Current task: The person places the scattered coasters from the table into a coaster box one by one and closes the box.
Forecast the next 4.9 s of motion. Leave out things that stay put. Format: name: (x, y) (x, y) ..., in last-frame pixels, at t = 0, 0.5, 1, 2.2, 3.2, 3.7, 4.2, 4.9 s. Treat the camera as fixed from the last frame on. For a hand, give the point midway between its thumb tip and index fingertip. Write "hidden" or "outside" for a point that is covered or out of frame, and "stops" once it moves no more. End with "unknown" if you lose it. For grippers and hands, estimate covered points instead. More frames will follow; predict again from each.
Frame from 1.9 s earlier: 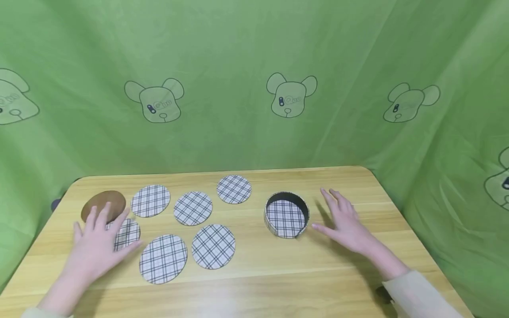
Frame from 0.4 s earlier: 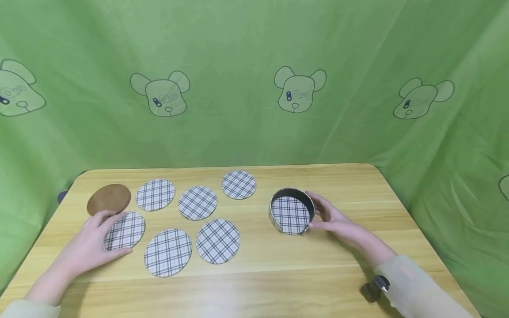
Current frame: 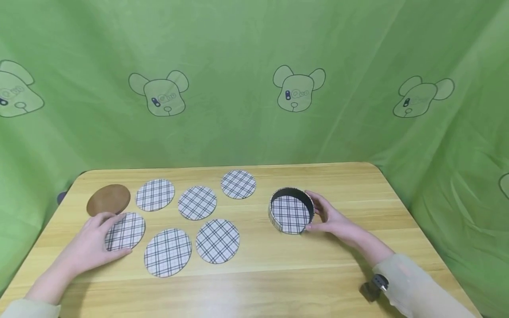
round plaid coaster: (125, 231) (125, 233) (128, 234) (162, 217) (209, 203) (234, 201) (255, 199) (283, 203)
left hand: (143, 231) (141, 231) (145, 232) (177, 214) (223, 201) (247, 197) (268, 198) (293, 200)

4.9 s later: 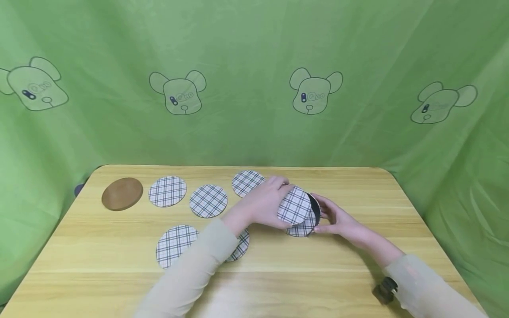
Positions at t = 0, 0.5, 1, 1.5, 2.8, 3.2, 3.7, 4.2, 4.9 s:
round plaid coaster: (293, 205) (299, 208) (301, 213) (299, 216) stops
left hand: (304, 203) (311, 206) (313, 211) (314, 210) (290, 202) (272, 195) (248, 191) (226, 190) (204, 189)

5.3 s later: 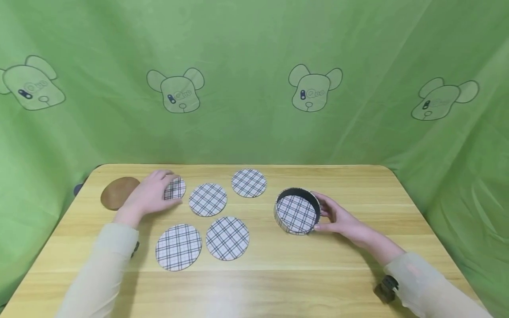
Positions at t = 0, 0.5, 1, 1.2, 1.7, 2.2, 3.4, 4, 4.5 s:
round plaid coaster: (169, 188) (169, 188) (169, 188) (169, 188) (169, 188) (170, 186) (184, 188) (206, 188) (227, 190)
left hand: (194, 187) (189, 187) (186, 188) (186, 188) (185, 188) (185, 186) (198, 186) (220, 187) (241, 188)

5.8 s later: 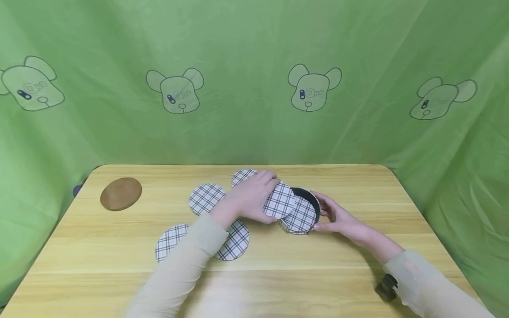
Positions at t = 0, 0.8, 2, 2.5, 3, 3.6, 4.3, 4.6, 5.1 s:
round plaid coaster: (277, 200) (299, 207) (301, 211) (300, 214) stops
left hand: (290, 197) (309, 204) (314, 210) (314, 208) (312, 207) (303, 202) (283, 205) (270, 210) (251, 218)

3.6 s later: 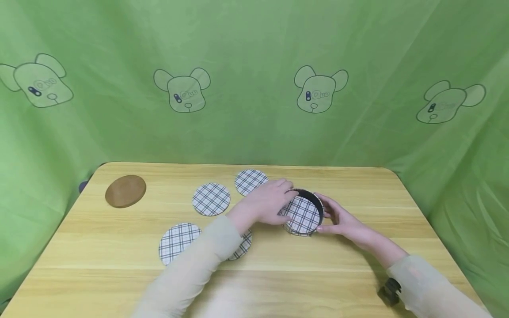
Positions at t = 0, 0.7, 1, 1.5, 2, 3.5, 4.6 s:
left hand: (306, 204) (287, 206) (273, 210) (255, 218) (237, 227) (202, 246) (201, 244)

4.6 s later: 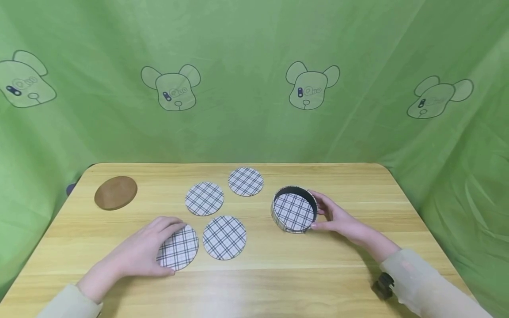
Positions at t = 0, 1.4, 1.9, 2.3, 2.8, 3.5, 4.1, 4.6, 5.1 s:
round plaid coaster: (176, 246) (196, 230) (206, 227) (217, 224) (225, 222) (237, 220) (252, 218) (265, 218) (278, 216)
left hand: (194, 245) (212, 229) (222, 225) (230, 223) (236, 222) (247, 218) (263, 215) (279, 215) (290, 213)

